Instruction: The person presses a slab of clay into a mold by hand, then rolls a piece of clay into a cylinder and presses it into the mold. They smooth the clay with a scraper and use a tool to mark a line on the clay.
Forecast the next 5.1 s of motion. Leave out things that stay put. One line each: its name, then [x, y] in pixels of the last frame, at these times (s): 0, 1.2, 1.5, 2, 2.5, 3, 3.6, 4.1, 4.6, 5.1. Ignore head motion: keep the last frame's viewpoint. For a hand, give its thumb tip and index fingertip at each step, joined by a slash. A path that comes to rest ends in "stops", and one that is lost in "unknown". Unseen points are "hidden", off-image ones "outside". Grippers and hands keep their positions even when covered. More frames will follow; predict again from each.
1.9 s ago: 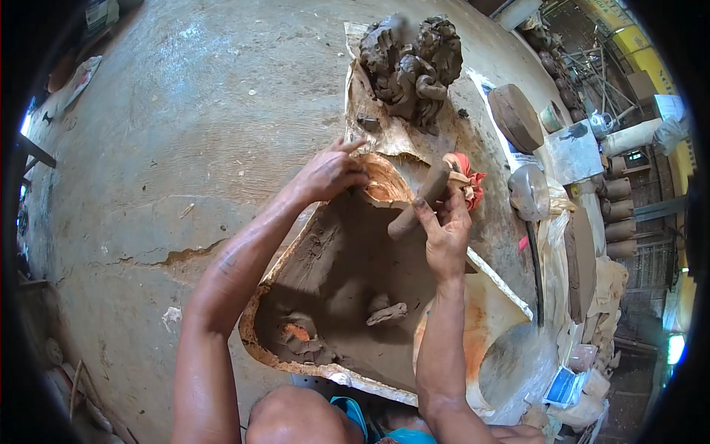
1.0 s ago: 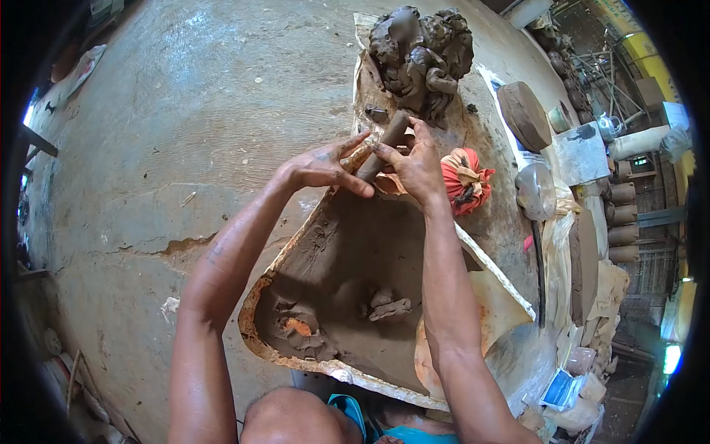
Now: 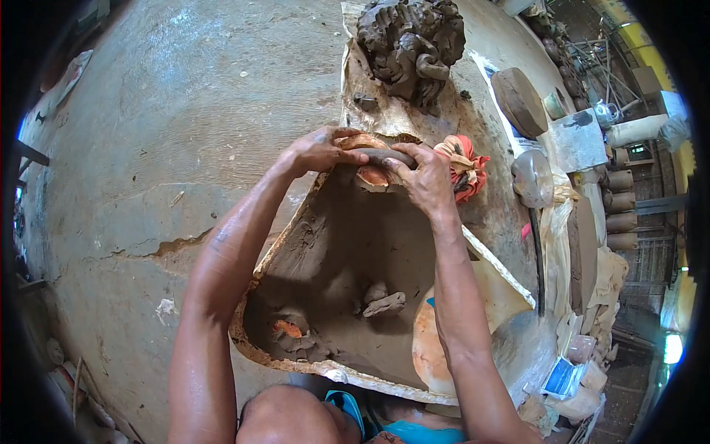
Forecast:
large white mold lined with clay: [372, 277] [366, 288] [366, 288] [377, 290] [378, 291] [377, 286] stops
rolled clay cylinder: [383, 157] [384, 174] [377, 171] [389, 175] [392, 178] [370, 157] [368, 155] [371, 155] [369, 155] [363, 157]
left hand: [366, 158]/[355, 133] [385, 167]/[358, 152] [381, 171]/[361, 147] [384, 208]/[380, 133] [387, 199]/[383, 131] [366, 182]/[350, 124] [367, 172]/[362, 136] [356, 196]/[356, 138] [359, 185]/[356, 134] [361, 179]/[358, 133]
right hand: [390, 159]/[395, 143] [388, 183]/[395, 161] [411, 200]/[422, 196] [401, 158]/[410, 162] [386, 167]/[402, 183] [374, 156]/[389, 169] [357, 159]/[384, 161] [369, 117]/[376, 150] [352, 130]/[387, 111] [340, 160]/[381, 105]

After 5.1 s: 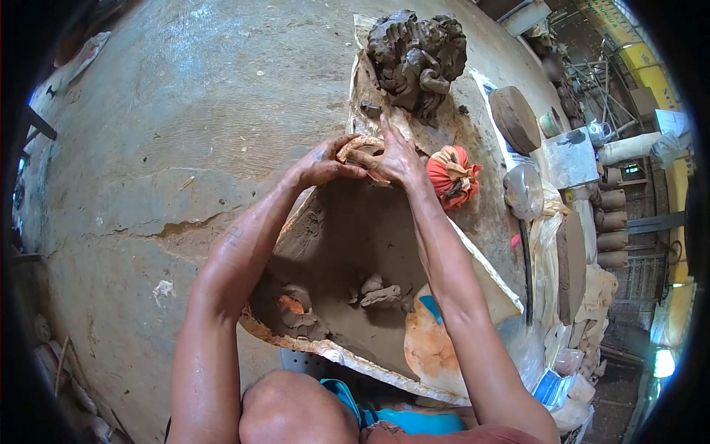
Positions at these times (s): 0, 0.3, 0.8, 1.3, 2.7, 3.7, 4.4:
left hand: [367, 174]/[365, 134] [371, 166]/[364, 137] [368, 153]/[367, 140] [372, 155]/[367, 142] [368, 143]/[359, 140] [385, 200]/[387, 143] [373, 188]/[368, 107]
right hand: [348, 158]/[387, 112] [377, 122]/[407, 110] [391, 131]/[397, 130] [369, 145]/[395, 139] [387, 174]/[401, 155] [387, 178]/[395, 191] [385, 180]/[391, 167]

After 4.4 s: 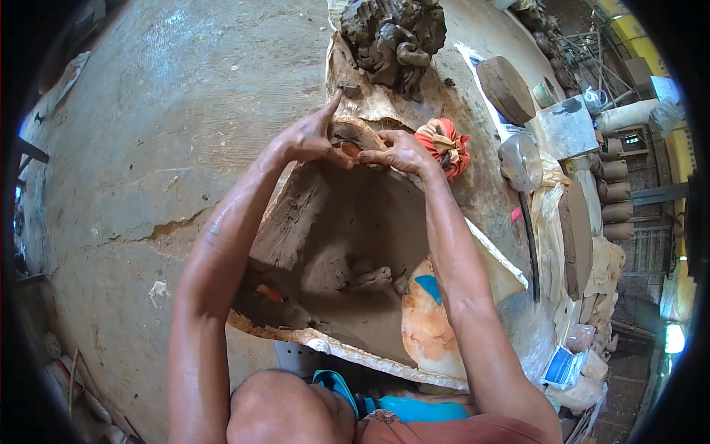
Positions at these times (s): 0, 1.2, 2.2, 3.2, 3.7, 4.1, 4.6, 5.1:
elongated clay scrap: [371, 277] [371, 277] [371, 277] [371, 277] [368, 279] [383, 281] [381, 258] [375, 244]
left hand: [347, 165]/[336, 84] [328, 166]/[331, 102] [372, 172]/[365, 112] [360, 154]/[365, 107] [297, 116]/[298, 89] [222, 216]/[222, 190] [224, 248]/[232, 231] [233, 243]/[233, 227]
right hand: [361, 157]/[369, 144] [333, 127]/[379, 99] [384, 161]/[383, 145] [388, 193]/[392, 181] [383, 287]/[379, 267] [398, 290]/[407, 285] [393, 270]/[399, 241] [378, 257]/[385, 233]

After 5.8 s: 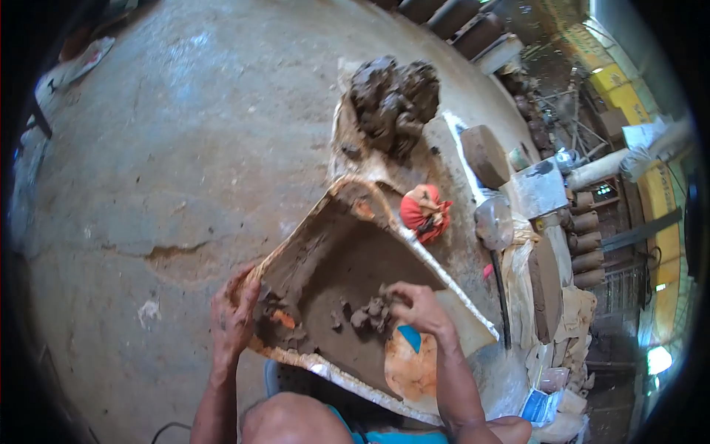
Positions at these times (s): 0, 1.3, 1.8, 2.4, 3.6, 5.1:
right hand: [392, 306]/[389, 290] [330, 210]/[335, 179] [321, 203]/[332, 179] [325, 204]/[331, 177] [307, 247]/[294, 218] [285, 240]/[269, 208]

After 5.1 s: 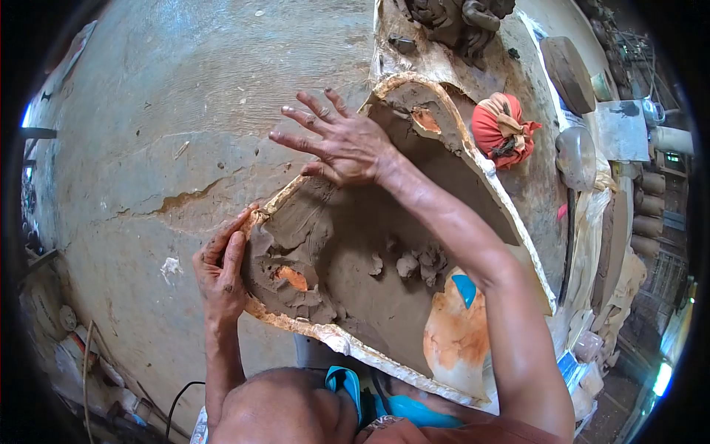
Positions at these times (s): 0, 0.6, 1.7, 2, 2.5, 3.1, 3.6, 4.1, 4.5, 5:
large white mold lined with clay: [394, 242] [391, 245] [413, 256] [410, 263] [410, 259] [411, 269] [427, 268] [389, 268] [383, 271] [390, 249]
small clay lump: hidden hidden hidden hidden [436, 288] [375, 284] [257, 266] [185, 249] [218, 239] [215, 243]
left hand: [239, 229]/[248, 208] [234, 226]/[248, 206] [226, 221]/[244, 203] [228, 220]/[242, 202] [245, 221]/[252, 203] [252, 273]/[238, 211] [286, 259]/[304, 259] [173, 239]/[194, 234] [233, 232]/[240, 218] [234, 239]/[231, 232]
right hand: [300, 171]/[272, 132] [289, 170]/[267, 126] [271, 181]/[262, 133] [431, 216]/[434, 193] [434, 290]/[445, 272] [374, 272]/[372, 247] [301, 300]/[275, 253] [398, 190]/[396, 164] [348, 199]/[327, 181] [280, 210]/[259, 153]

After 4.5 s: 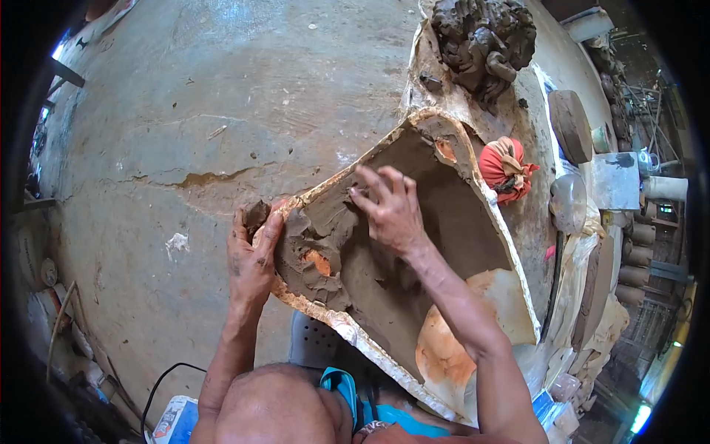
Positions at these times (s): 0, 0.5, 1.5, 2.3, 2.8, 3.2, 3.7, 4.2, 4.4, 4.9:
large white mold lined with clay: [405, 264] [413, 246] [409, 236] [410, 238] [410, 241] [416, 241] [411, 243] [413, 245] [420, 251] [425, 254]
small clay lump: [255, 214] [252, 217] stops
left hand: [273, 210]/[278, 200] [271, 217]/[268, 211] [265, 219]/[259, 212] [269, 213]/[262, 211] [268, 216]/[264, 218] [266, 217]/[263, 221] [268, 212]/[266, 213] [267, 214]/[268, 208] [267, 210]/[263, 216] [266, 213]/[263, 221]
right hand: [372, 206]/[357, 187] [321, 199]/[311, 146] [309, 195]/[299, 141] [330, 189]/[312, 128] [328, 174]/[317, 126] [321, 167]/[308, 123] [326, 160]/[322, 103] [336, 205]/[335, 137] [331, 217]/[322, 163] [357, 192]/[350, 160]

